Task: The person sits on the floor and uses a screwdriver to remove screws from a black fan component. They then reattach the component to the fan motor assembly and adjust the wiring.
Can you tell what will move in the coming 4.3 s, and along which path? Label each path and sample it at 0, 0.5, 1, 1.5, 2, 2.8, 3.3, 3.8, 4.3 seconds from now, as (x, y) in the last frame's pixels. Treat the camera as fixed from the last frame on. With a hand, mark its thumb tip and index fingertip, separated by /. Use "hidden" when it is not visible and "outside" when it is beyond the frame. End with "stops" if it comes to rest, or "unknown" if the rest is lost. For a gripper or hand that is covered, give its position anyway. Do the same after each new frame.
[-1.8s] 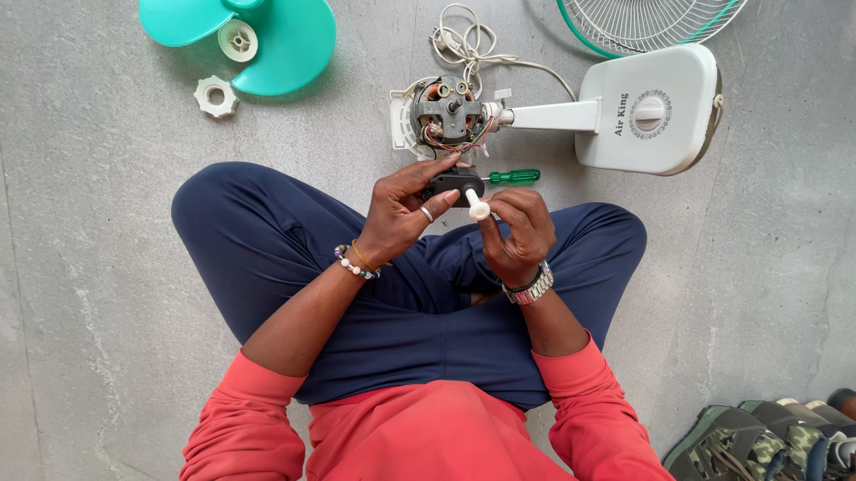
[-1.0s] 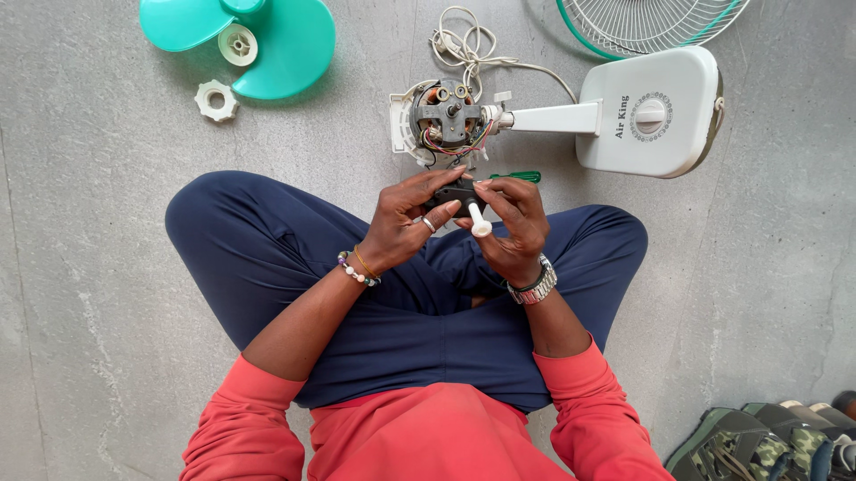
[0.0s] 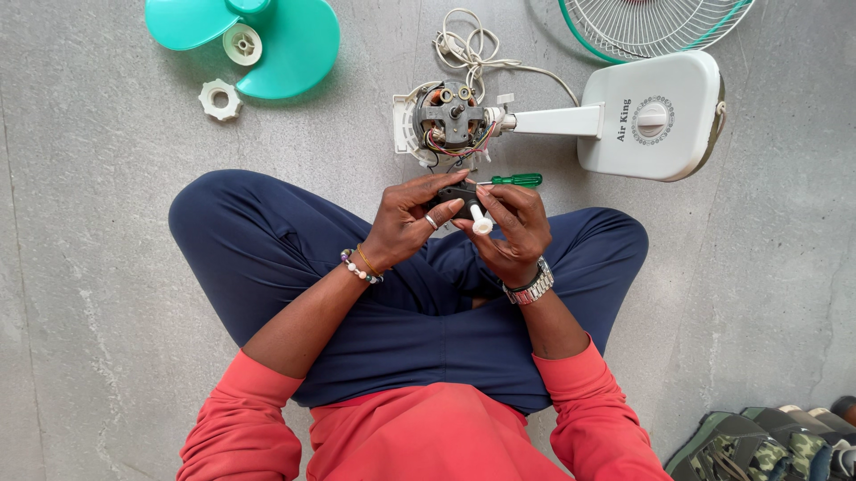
black fan component with white knob: (459, 199) (452, 182) (453, 184) (457, 190) (456, 190) (451, 181) stops
left hand: (457, 208)/(465, 173) (447, 190)/(454, 154) (451, 193)/(455, 154) (455, 200)/(462, 162) (455, 204)/(463, 162) (450, 194)/(452, 151) (447, 194)/(450, 154) (440, 183)/(443, 153) (442, 187)/(446, 159)
right hand: (455, 218)/(478, 190) (490, 194)/(491, 180) (478, 204)/(487, 175) (460, 210)/(477, 178) (458, 213)/(477, 182) (483, 197)/(480, 172) (471, 203)/(471, 180) (483, 196)/(488, 188) (464, 203)/(472, 194)

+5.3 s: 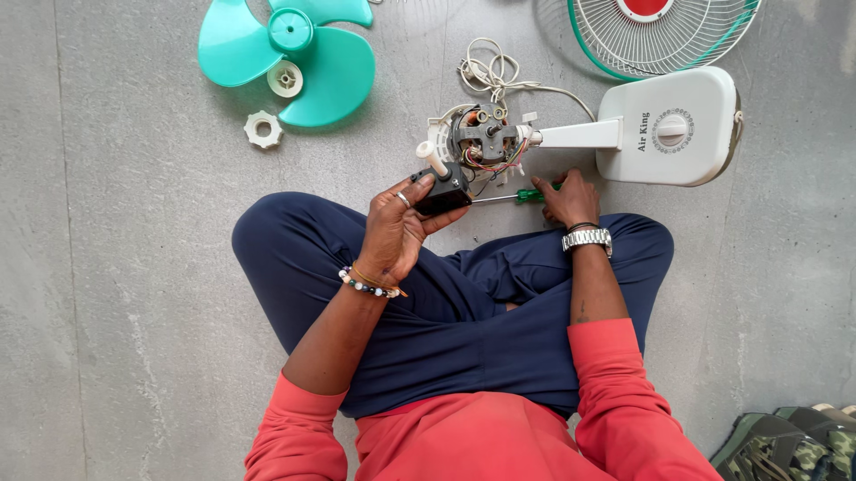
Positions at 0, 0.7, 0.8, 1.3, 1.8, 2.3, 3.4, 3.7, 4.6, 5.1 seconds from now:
black fan component with white knob: (440, 188) (447, 191) (446, 191) (454, 193) (471, 207) stops
green-handled screwdriver: (522, 196) (528, 210) (530, 207) (549, 210) (575, 229) (568, 223) (565, 223) (563, 222) (570, 219) (576, 216)
left hand: (423, 180)/(444, 179) (440, 188)/(447, 169) (439, 188)/(446, 169) (450, 197)/(451, 171) (475, 210)/(473, 182) stops
right hand: (534, 180)/(557, 184) (551, 178)/(564, 176) (558, 176)/(572, 172) (586, 197)/(607, 176) (633, 257)/(697, 231) (621, 243)/(674, 217) (619, 244)/(670, 220) (617, 245)/(669, 221) (630, 238)/(683, 207) (638, 236)/(691, 203)

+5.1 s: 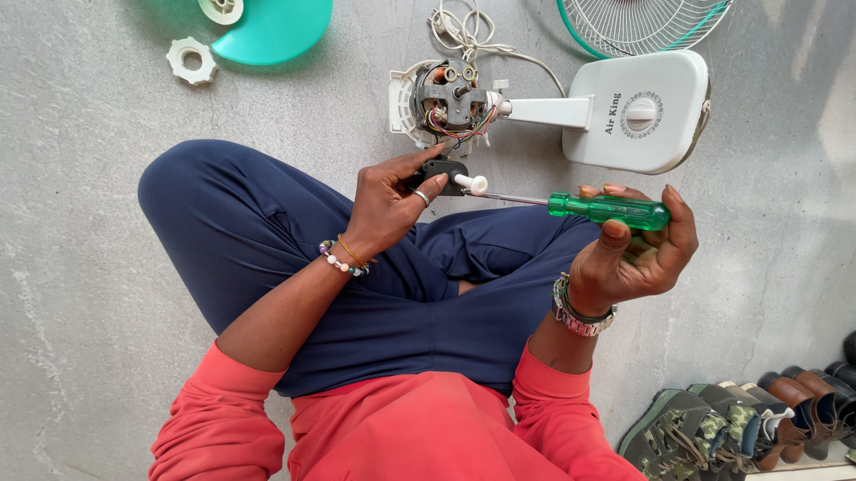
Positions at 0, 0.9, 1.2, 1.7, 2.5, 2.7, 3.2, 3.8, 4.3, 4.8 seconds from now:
black fan component with white knob: (440, 178) (440, 178) (436, 175) (430, 173) (428, 170) (424, 169) (416, 160) (415, 158) stops
green-handled screwdriver: (562, 204) (567, 204) (551, 203) (532, 211) (527, 211) (527, 207) (524, 205) (527, 201) (535, 206) (526, 208)
left hand: (444, 182)/(443, 149) (444, 183)/(444, 148) (440, 180)/(438, 144) (438, 177)/(434, 142) (436, 176)/(432, 140) (432, 174)/(427, 139) (424, 167)/(418, 129) (422, 166)/(414, 131) (420, 161)/(413, 124) (419, 162)/(410, 122)
right hand: (613, 226)/(670, 196) (622, 223)/(678, 194) (596, 229)/(649, 199) (574, 235)/(624, 224) (577, 240)/(599, 215) (571, 229)/(605, 208) (564, 220)/(611, 231) (573, 224)/(615, 218) (579, 237)/(601, 218) (550, 216)/(586, 213)

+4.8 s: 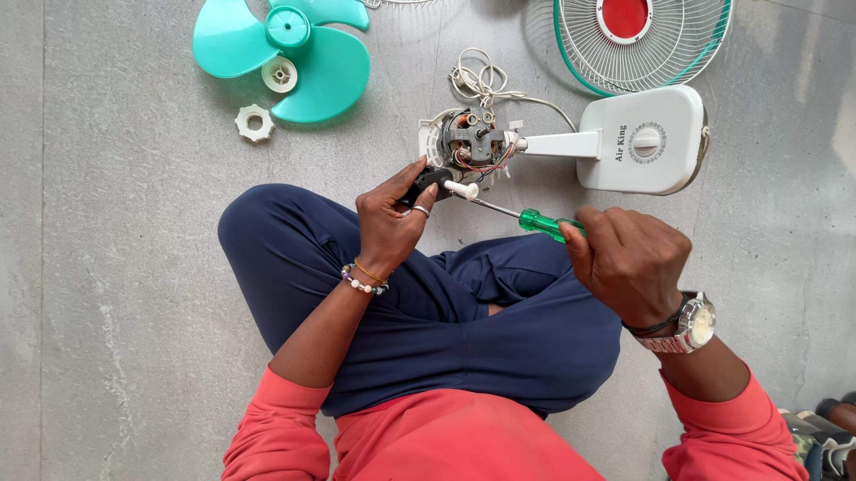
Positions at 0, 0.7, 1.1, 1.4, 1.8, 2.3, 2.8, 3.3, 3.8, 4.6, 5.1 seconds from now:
green-handled screwdriver: (531, 220) (522, 230) (518, 242) (512, 249) (510, 246) (498, 258) (507, 254) (505, 257) (503, 263) (509, 249) (496, 256)
left hand: (435, 190)/(426, 157) (434, 192)/(432, 160) (437, 197)/(435, 162) (438, 199)/(439, 166) (435, 193)/(434, 160) (435, 206)/(447, 175) (435, 200)/(438, 166) (435, 204)/(441, 172) (434, 206)/(441, 174) (435, 202)/(441, 170) (439, 199)/(446, 160)
right hand: (554, 225)/(586, 221) (539, 237)/(537, 253) (519, 259)/(527, 232) (515, 260)/(509, 249) (508, 250)/(511, 240) (506, 246)/(489, 269) (509, 259)/(494, 265) (501, 259)/(498, 263) (514, 250)/(497, 275) (504, 256)/(518, 238) (507, 243)/(487, 270)

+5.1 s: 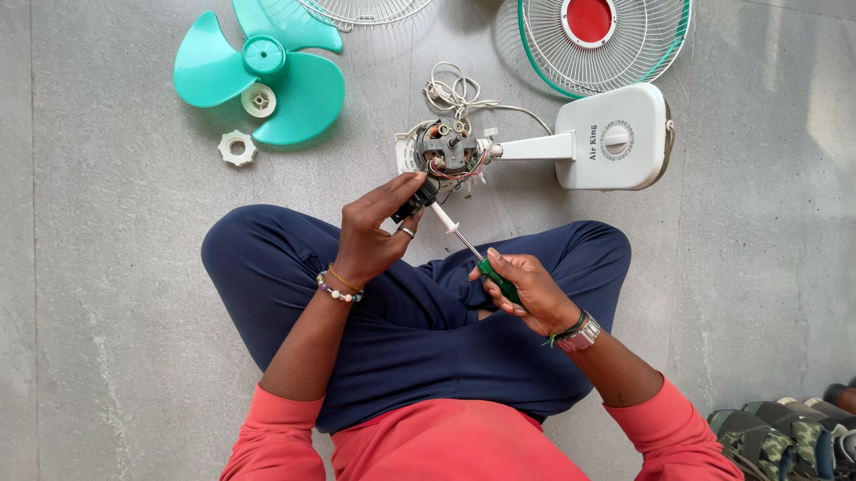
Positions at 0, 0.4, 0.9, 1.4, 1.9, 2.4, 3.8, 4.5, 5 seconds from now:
black fan component with white knob: (415, 199) (407, 200) (395, 195) (405, 205) (408, 205) (411, 205) (413, 214) stops
green-handled screwdriver: (483, 265) (496, 276) (509, 269) (500, 268) (498, 267) (500, 267) (500, 254) (493, 259) (492, 257)
left hand: (422, 212)/(424, 175) (420, 221)/(412, 174) (401, 201)/(407, 183) (427, 215)/(420, 185) (428, 218)/(422, 188) (421, 216)/(424, 186) (420, 224)/(428, 190) (419, 221)/(422, 192) (416, 226)/(425, 199)
right hand: (493, 251)/(475, 279) (497, 297)/(490, 265) (514, 290)/(517, 268) (509, 276)/(509, 257) (506, 276)/(505, 256) (508, 275)/(507, 257) (509, 257)/(503, 272) (494, 267)/(500, 243) (498, 257)/(490, 270)

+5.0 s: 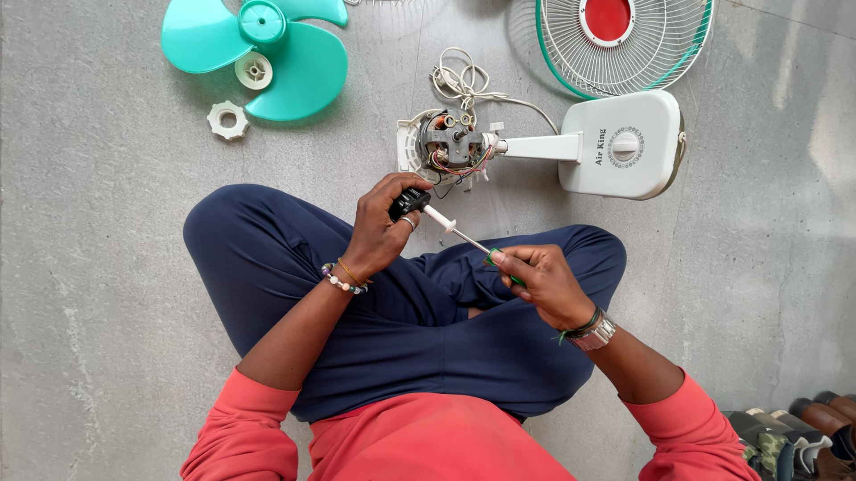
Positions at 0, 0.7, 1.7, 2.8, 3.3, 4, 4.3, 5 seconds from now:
green-handled screwdriver: (491, 254) (493, 255) (477, 265) (490, 250) (481, 256) (483, 244) (481, 251) (486, 243)
left hand: (415, 216)/(428, 189) (420, 212)/(430, 181) (415, 217)/(431, 188) (416, 202)/(425, 171) (413, 210)/(426, 181) (409, 204)/(420, 175) (411, 207)/(423, 178) (412, 201)/(420, 171)
right hand: (498, 255)/(488, 267) (488, 265)/(502, 248) (482, 263)/(480, 287) (484, 259)/(500, 246) (489, 247)/(476, 271) (478, 253)/(495, 234) (485, 247)/(481, 265) (486, 249)/(502, 234)

